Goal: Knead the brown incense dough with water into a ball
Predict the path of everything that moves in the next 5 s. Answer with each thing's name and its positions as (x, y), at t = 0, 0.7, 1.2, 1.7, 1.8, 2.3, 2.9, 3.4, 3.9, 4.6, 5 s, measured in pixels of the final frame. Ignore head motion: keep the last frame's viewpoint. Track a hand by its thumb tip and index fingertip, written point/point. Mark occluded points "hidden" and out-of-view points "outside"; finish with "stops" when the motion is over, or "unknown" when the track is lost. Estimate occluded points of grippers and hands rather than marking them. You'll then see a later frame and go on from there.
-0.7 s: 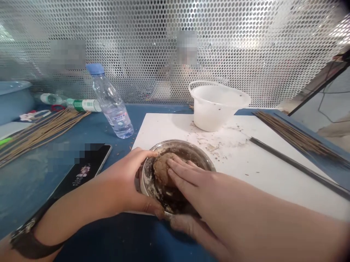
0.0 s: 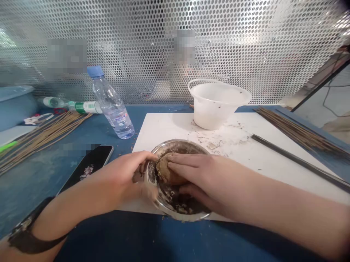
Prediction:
brown incense dough ball: (170, 170) (177, 174) (179, 177) (181, 184) (171, 182) (179, 183) (178, 167) (178, 168) (176, 170) (173, 172) (169, 182)
stainless steel bowl: (181, 180) (186, 179) (190, 184) (192, 193) (187, 190) (191, 190) (183, 166) (183, 168) (182, 168) (181, 171) (199, 206)
left hand: (163, 187)/(160, 164) (160, 162)/(151, 172) (162, 166)/(154, 179) (164, 167)/(155, 179) (165, 169)/(155, 179) (155, 160)/(148, 170) (159, 171)/(144, 187) (155, 178)/(145, 186) (157, 176)/(146, 186) (156, 155)/(155, 162) (154, 176)/(149, 179)
right hand: (183, 186)/(170, 181) (202, 221)/(203, 231) (192, 233)/(179, 231) (195, 189)/(174, 188) (186, 211)/(167, 184) (192, 220)/(187, 230) (209, 201)/(203, 210) (198, 203)/(192, 194) (198, 223)/(177, 164) (177, 177)/(170, 158) (202, 173)/(196, 178)

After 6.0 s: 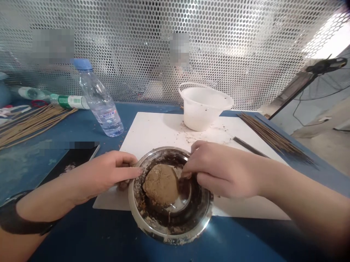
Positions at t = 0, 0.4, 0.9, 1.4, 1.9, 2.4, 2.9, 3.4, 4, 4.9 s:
brown incense dough ball: (161, 185) (161, 185) (161, 185) (161, 185) (161, 185) (161, 185) (161, 185) (161, 185) (160, 179) (163, 177)
stainless steel bowl: (171, 195) (168, 193) (162, 194) (160, 182) (160, 186) (160, 186) (160, 187) (160, 186) (166, 183) (178, 184)
left hand: (146, 173)/(138, 181) (145, 172)/(135, 180) (139, 166)/(137, 174) (135, 168)/(131, 174) (137, 169)/(130, 177) (137, 167)/(126, 179) (136, 172)/(126, 181) (134, 174)/(126, 181) (144, 175)/(135, 184) (170, 186)/(172, 158)
right hand: (199, 177)/(197, 190) (193, 169)/(177, 172) (208, 168)/(190, 177) (204, 180)/(195, 160) (206, 176)/(197, 171) (199, 207)/(198, 177) (201, 204)/(203, 181) (201, 196)/(199, 176) (193, 227)/(166, 181) (222, 214)/(204, 203)

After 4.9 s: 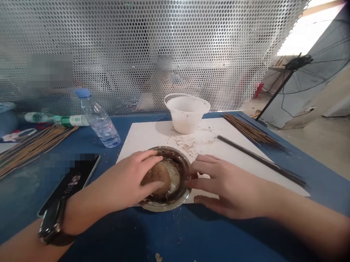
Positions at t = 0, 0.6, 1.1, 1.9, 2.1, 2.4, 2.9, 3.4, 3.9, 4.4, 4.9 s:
brown incense dough ball: (157, 178) (158, 179) (158, 173) (154, 169) (154, 169) (154, 169) (154, 161) (144, 160) (140, 159) stops
stainless steel bowl: (166, 179) (167, 179) (167, 180) (170, 182) (170, 181) (170, 182) (169, 180) (158, 190) (158, 190) (169, 179) (170, 186)
left hand: (160, 182)/(162, 159) (165, 191)/(167, 174) (167, 182)/(165, 165) (164, 172)/(156, 160) (164, 171)/(155, 160) (164, 172)/(155, 160) (167, 168)/(158, 154) (141, 145)/(150, 139) (134, 139)/(140, 139) (131, 141)/(138, 139) (131, 143)/(135, 141)
right hand: (199, 197)/(186, 191) (196, 186)/(192, 194) (199, 183)/(193, 183) (213, 208)/(200, 206) (215, 209)/(202, 208) (215, 219)/(191, 209) (193, 172)/(180, 164) (156, 192)/(142, 161) (163, 171)/(166, 174) (162, 193)/(162, 194) (162, 198)/(155, 201)

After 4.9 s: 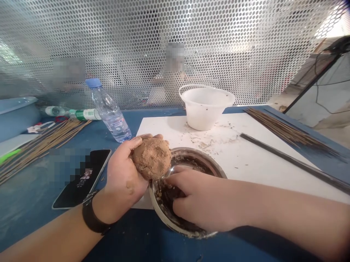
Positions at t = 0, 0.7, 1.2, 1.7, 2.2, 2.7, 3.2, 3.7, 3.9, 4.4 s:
brown incense dough ball: (151, 158) (155, 162) (153, 156) (152, 152) (161, 169) (161, 157) (138, 143) (143, 146) (142, 146) (147, 146)
stainless steel bowl: (188, 191) (186, 193) (182, 199) (182, 199) (182, 199) (182, 199) (177, 175) (163, 121) (163, 121) (166, 121)
left hand: (143, 139)/(148, 136) (145, 142)/(151, 141) (147, 138)/(158, 133) (143, 131)/(155, 127) (150, 132)/(172, 145) (154, 125)/(169, 138) (122, 124)/(143, 123) (129, 127)/(147, 127) (129, 128)/(146, 128) (135, 129)/(152, 130)
right hand: (179, 205)/(171, 207) (185, 216)/(177, 214) (184, 192)/(159, 165) (173, 193)/(162, 171) (175, 189)/(155, 159) (177, 174)/(166, 153) (191, 205)/(190, 202) (167, 131)/(168, 131) (175, 127)/(177, 126) (208, 126)/(202, 129)

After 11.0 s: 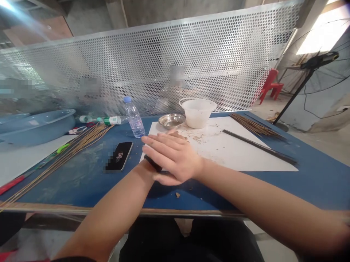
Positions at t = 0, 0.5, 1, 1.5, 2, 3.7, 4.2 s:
brown incense dough ball: (176, 136) (179, 136) (172, 134) (172, 134) (175, 136) (167, 147) (168, 144)
left hand: (160, 133)/(170, 125) (168, 125)/(178, 127) (164, 122)/(169, 130) (166, 124)/(170, 131) (167, 125)/(173, 128) (166, 128)/(170, 125) unknown
right hand: (152, 182)/(137, 154) (176, 133)/(173, 123) (165, 147)/(166, 144) (169, 144)/(167, 144) (179, 134)/(176, 134) (160, 157)/(158, 136) (166, 147)/(162, 130)

